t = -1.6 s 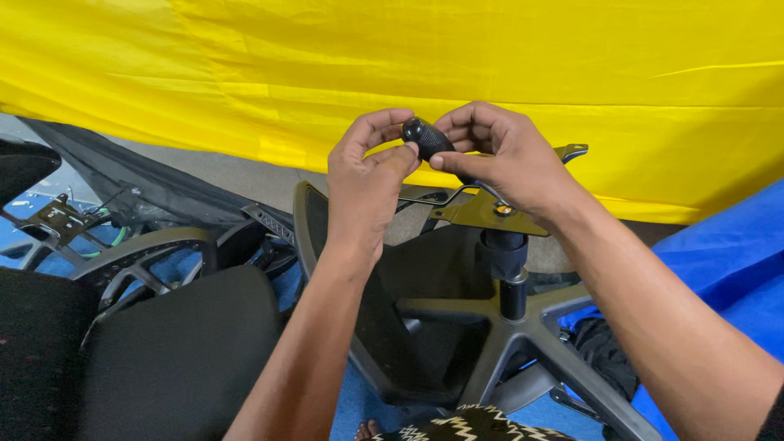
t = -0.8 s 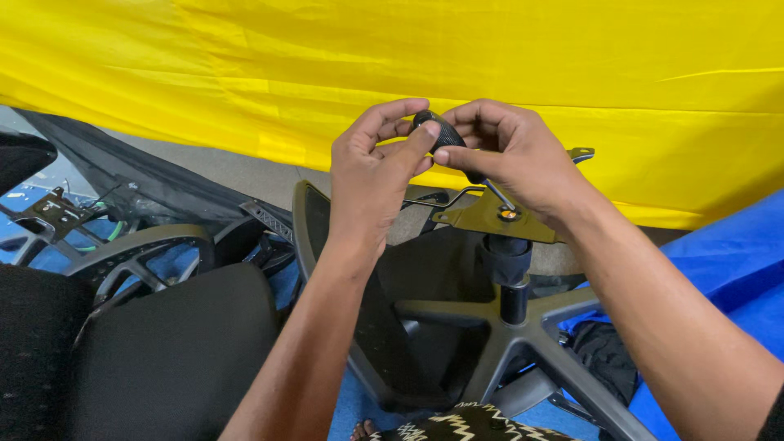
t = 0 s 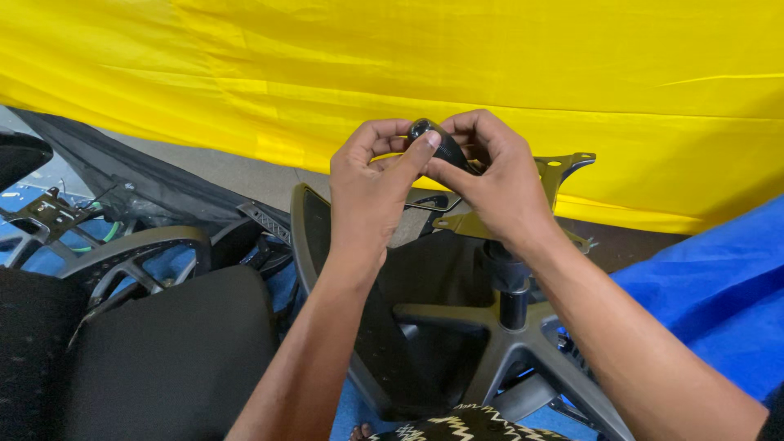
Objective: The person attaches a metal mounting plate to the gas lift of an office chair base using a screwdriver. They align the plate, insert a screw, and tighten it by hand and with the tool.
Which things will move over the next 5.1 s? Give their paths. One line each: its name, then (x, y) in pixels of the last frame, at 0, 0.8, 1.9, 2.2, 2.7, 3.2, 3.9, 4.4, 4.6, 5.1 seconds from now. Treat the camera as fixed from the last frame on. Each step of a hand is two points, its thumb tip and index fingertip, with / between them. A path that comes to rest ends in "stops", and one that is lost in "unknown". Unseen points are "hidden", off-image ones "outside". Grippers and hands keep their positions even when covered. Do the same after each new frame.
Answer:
left hand: (428, 142)/(416, 127) (420, 141)/(412, 112) (426, 142)/(422, 113) (426, 134)/(418, 131) (424, 132)/(426, 115) (432, 146)/(430, 120) (442, 141)/(437, 117) (441, 147)/(434, 125) (442, 146)/(442, 114) (450, 146)/(435, 134)
right hand: (427, 163)/(439, 136) (444, 174)/(442, 148) (461, 159)/(451, 161) (444, 178)/(455, 150) (453, 154)/(438, 151) (472, 150)/(448, 150) (474, 155)/(455, 153) (470, 160)/(455, 153) (479, 146)/(456, 160) (458, 177)/(446, 165)

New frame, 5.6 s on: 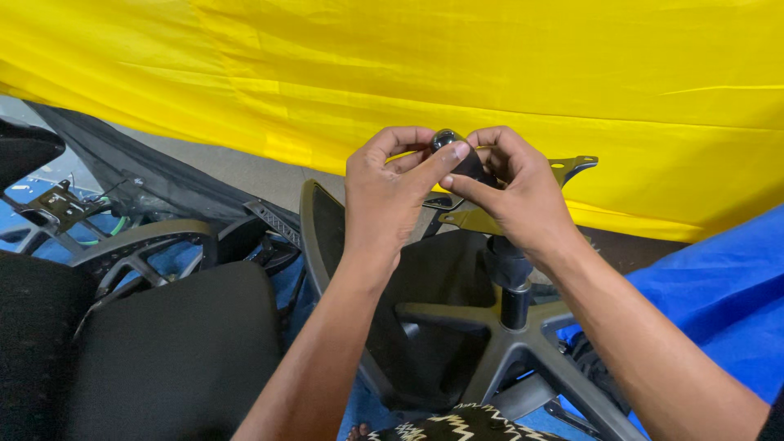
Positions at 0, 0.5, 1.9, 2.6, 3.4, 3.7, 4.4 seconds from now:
black-handled screwdriver: (472, 169) (464, 161) (474, 169) (463, 156) (453, 160) (452, 154) (451, 153)
left hand: (455, 150)/(439, 137) (443, 150)/(427, 126) (449, 154)/(439, 121) (429, 126)/(424, 105) (421, 133)/(420, 103) (419, 125)/(424, 95) (430, 113)/(423, 103)
right hand: (447, 182)/(459, 156) (465, 166)/(456, 147) (470, 167)/(453, 146) (463, 153)/(447, 145) (456, 144)/(438, 139) (458, 148)/(440, 150) (448, 156)/(444, 135)

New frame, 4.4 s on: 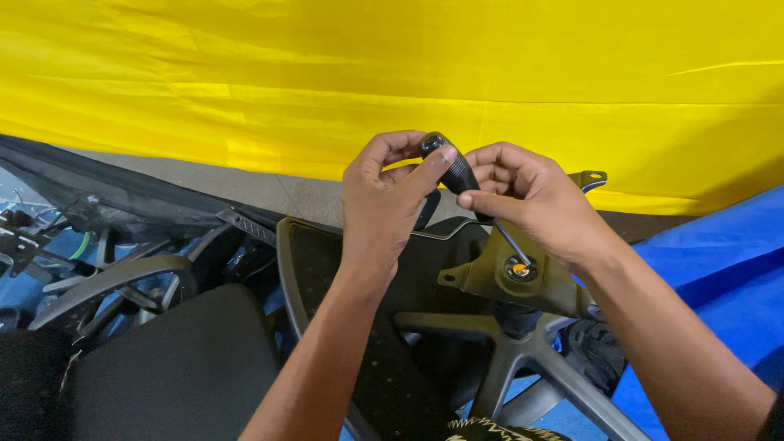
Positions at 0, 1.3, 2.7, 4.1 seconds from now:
black-handled screwdriver: (469, 194) (489, 173) (482, 209) (777, 327)
left hand: (444, 155)/(429, 138) (460, 143)/(445, 109) (457, 228)/(462, 182) (331, 302)/(341, 286)
right hand: (466, 197)/(456, 169) (481, 195)/(473, 159) (477, 230)/(456, 196) (753, 314)/(766, 295)

